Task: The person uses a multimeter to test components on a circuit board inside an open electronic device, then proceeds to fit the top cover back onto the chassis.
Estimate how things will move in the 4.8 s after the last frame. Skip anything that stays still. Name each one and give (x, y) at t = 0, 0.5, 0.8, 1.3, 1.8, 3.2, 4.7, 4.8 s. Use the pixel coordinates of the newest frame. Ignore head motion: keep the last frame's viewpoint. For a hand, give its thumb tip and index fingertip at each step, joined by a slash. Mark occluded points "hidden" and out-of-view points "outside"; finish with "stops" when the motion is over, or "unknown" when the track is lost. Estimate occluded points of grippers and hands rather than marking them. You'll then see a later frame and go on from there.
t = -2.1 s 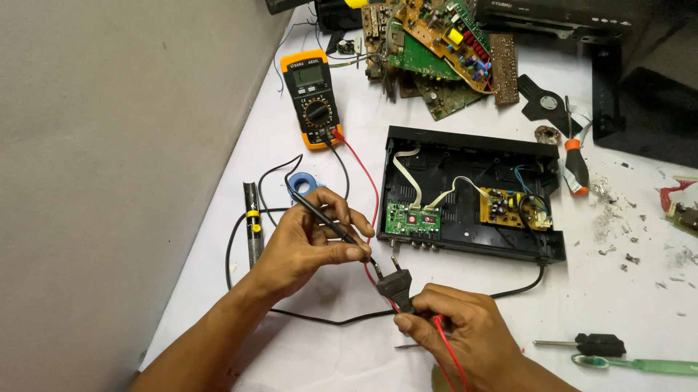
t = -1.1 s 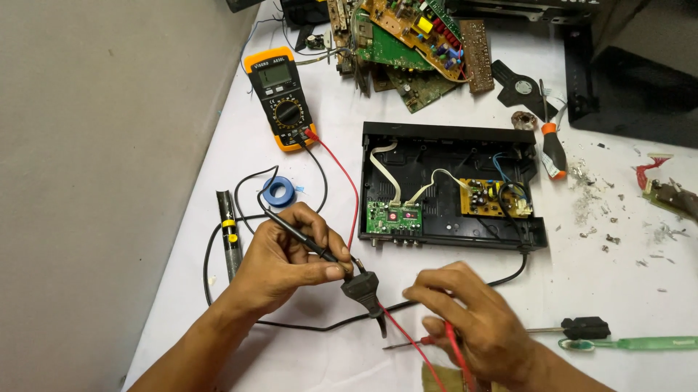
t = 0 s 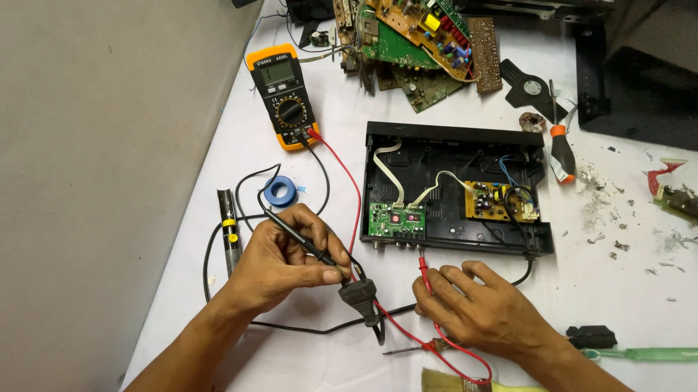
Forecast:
red multimeter probe: (425, 274) (424, 272) (421, 267) (420, 266) (420, 265) (411, 263) (465, 212) (486, 212)
right hand: (414, 297)/(421, 283) (413, 296)/(420, 281) (428, 279)/(419, 275) (419, 283)/(414, 275) (417, 285)/(415, 276) (410, 283)/(406, 275) (470, 202)/(452, 219) (503, 202)/(483, 206)

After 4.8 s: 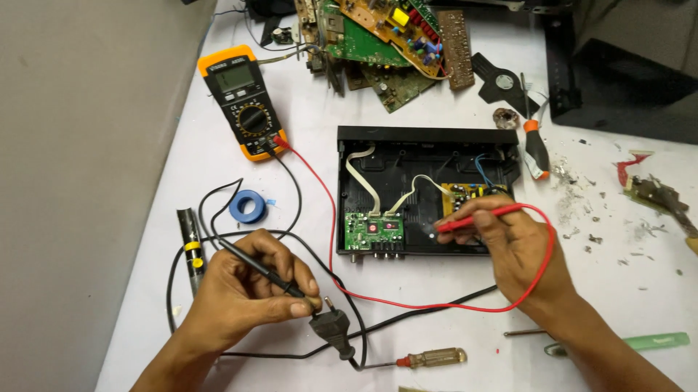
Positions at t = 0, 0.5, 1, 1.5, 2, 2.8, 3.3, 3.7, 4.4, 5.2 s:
red multimeter probe: (464, 222) (553, 235) (573, 227) (525, 273) (465, 372) (528, 301) (522, 263) (529, 248) (519, 253) (514, 254)
open black device chassis with circuit boards: (428, 191) (428, 191) (428, 191) (413, 195) (395, 217) stops
right hand: (480, 211)/(461, 215) (549, 234)/(555, 229) (562, 225)/(571, 217) (511, 271)/(510, 262) (440, 370)/(432, 347) (513, 295)/(516, 287) (517, 269)/(519, 253) (535, 256)/(532, 239) (517, 262)/(516, 240) (509, 259)/(510, 241)

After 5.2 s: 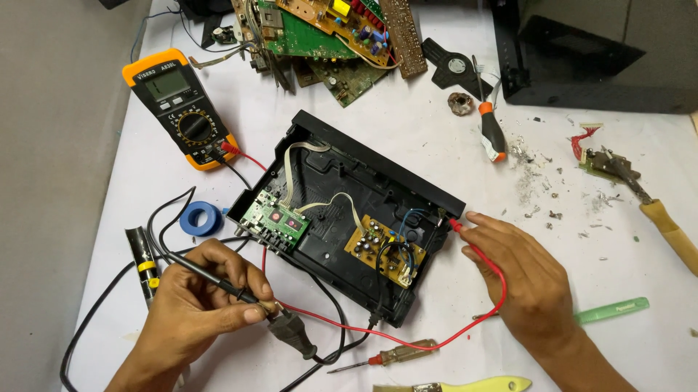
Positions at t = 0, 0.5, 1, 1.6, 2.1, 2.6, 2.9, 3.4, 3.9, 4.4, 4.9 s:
black multimeter probe: (215, 280) (217, 280) (217, 279) (220, 280) (220, 279) (221, 279) (219, 280) (220, 280) (220, 280) (222, 281) (186, 313)
red multimeter probe: (469, 242) (447, 233) (438, 226) (435, 221) (435, 222) (435, 222) (434, 221) (434, 221) (434, 222) (435, 223) (428, 258)
black two-pin power plug: (289, 329) (291, 330) (290, 329) (292, 329) (292, 330) (292, 329) (292, 330) (292, 331) (293, 331) (294, 330) (246, 376)
left hand: (264, 313)/(236, 285) (266, 313)/(238, 285) (265, 312)/(240, 284) (264, 312)/(241, 282) (265, 312)/(245, 280) (266, 312)/(243, 282) (267, 313)/(246, 282) (267, 312)/(244, 282) (268, 314)/(247, 282) (267, 312)/(244, 282) (217, 366)/(208, 316)
right hand: (465, 247)/(463, 229) (447, 249)/(444, 228) (440, 242)/(435, 222) (442, 237)/(435, 220) (443, 236)/(435, 220) (442, 237)/(434, 219) (440, 235)/(435, 218) (440, 234)/(434, 218) (440, 235)/(435, 219) (440, 236)/(435, 220) (440, 297)/(428, 274)

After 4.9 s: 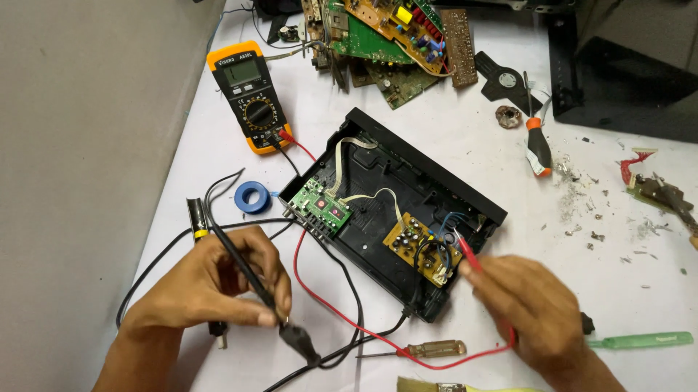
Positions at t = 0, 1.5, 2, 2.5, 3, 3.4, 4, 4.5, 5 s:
black multimeter probe: (250, 274) (253, 210) (285, 218) (301, 212) (309, 226) (306, 221) (287, 206) (284, 205) (297, 215)
red multimeter probe: (471, 257) (470, 279) (539, 255) (509, 268) (531, 273) (562, 271) (477, 289) (467, 276) (482, 257)
open black device chassis with circuit boards: (393, 212) (411, 212) (418, 214) stops
left hand: (273, 325)/(267, 281) (287, 227)/(295, 231) (305, 228)/(316, 230) (324, 227)/(320, 213) (331, 239)/(325, 227) (326, 230)/(325, 219) (312, 217)/(302, 212) (308, 218)/(297, 212) (313, 225)/(316, 223)
right hand: (480, 296)/(471, 272) (495, 304)/(480, 310) (539, 295)/(517, 264) (527, 300)/(515, 277) (547, 305)/(543, 277) (599, 282)/(579, 275) (487, 326)/(479, 304) (508, 313)/(471, 286) (503, 295)/(485, 267)

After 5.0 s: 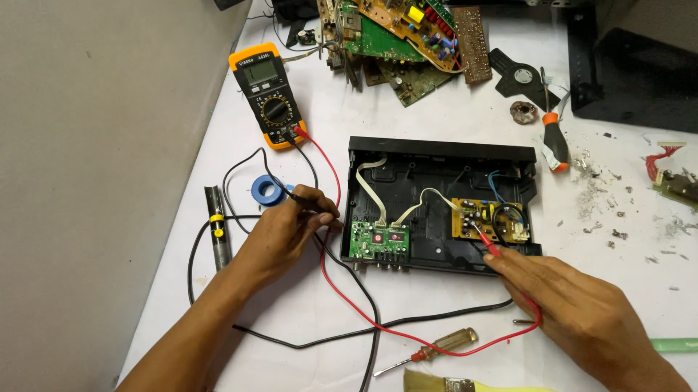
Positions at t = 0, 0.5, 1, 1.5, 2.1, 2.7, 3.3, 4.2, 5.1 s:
black multimeter probe: (311, 205) (282, 190) (354, 215) (353, 226) (412, 235) (431, 250) stops
red multimeter probe: (492, 247) (469, 260) (529, 229) (519, 235) (493, 248) (508, 247) (524, 234) (473, 197) (472, 192)
open black device chassis with circuit boards: (440, 208) (440, 208) (440, 208) (426, 205) (400, 207) stops
left hand: (325, 214)/(328, 214) (300, 197)/(292, 187) (379, 228)/(387, 220) (370, 235)/(373, 221) (427, 245)/(437, 235) (447, 256)/(448, 245) (444, 256)/(443, 245) stops
right hand: (514, 286)/(495, 256) (495, 297)/(472, 272) (551, 260)/(541, 242) (506, 290)/(517, 235) (481, 293)/(491, 252) (499, 272)/(500, 237) (514, 243)/(517, 218) (479, 213)/(471, 197) (477, 212)/(470, 189)

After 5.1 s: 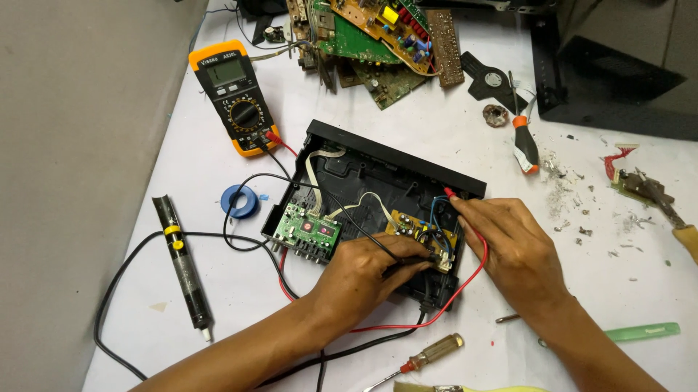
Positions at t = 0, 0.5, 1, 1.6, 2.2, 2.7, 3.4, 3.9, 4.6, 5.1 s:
black multimeter probe: (414, 259) (415, 260) (418, 266) (392, 310) (106, 186) (108, 181) (123, 222) stops
red multimeter probe: (453, 197) (451, 196) (461, 218) (436, 210) (147, 175) (152, 179) (156, 211) stops
open black device chassis with circuit boards: (377, 213) (377, 213) (377, 213) (377, 213) (382, 217) (388, 214) (427, 230) (406, 229) (400, 202) (402, 204)
stubby black-handled screwdriver: (506, 318) (506, 318) (506, 318) (506, 318) (506, 318) (506, 318) (506, 318) (506, 318) (567, 334) (565, 310)
left hand: (429, 266)/(430, 254) (429, 266)/(431, 255) (419, 280)/(430, 277) (463, 341)/(436, 359) (128, 179)/(154, 210) (138, 207)/(95, 265) (338, 228)/(324, 194) (334, 223)/(310, 207) (333, 199)/(339, 187) (329, 189)/(350, 193)
right hand: (461, 218)/(454, 196) (461, 219)/(453, 197) (469, 250)/(457, 226) (451, 250)/(425, 221) (397, 314)/(400, 286) (417, 299)/(422, 282) (487, 315)/(483, 308) (526, 328)/(525, 282) (527, 347)/(518, 328) (484, 324)/(465, 315)

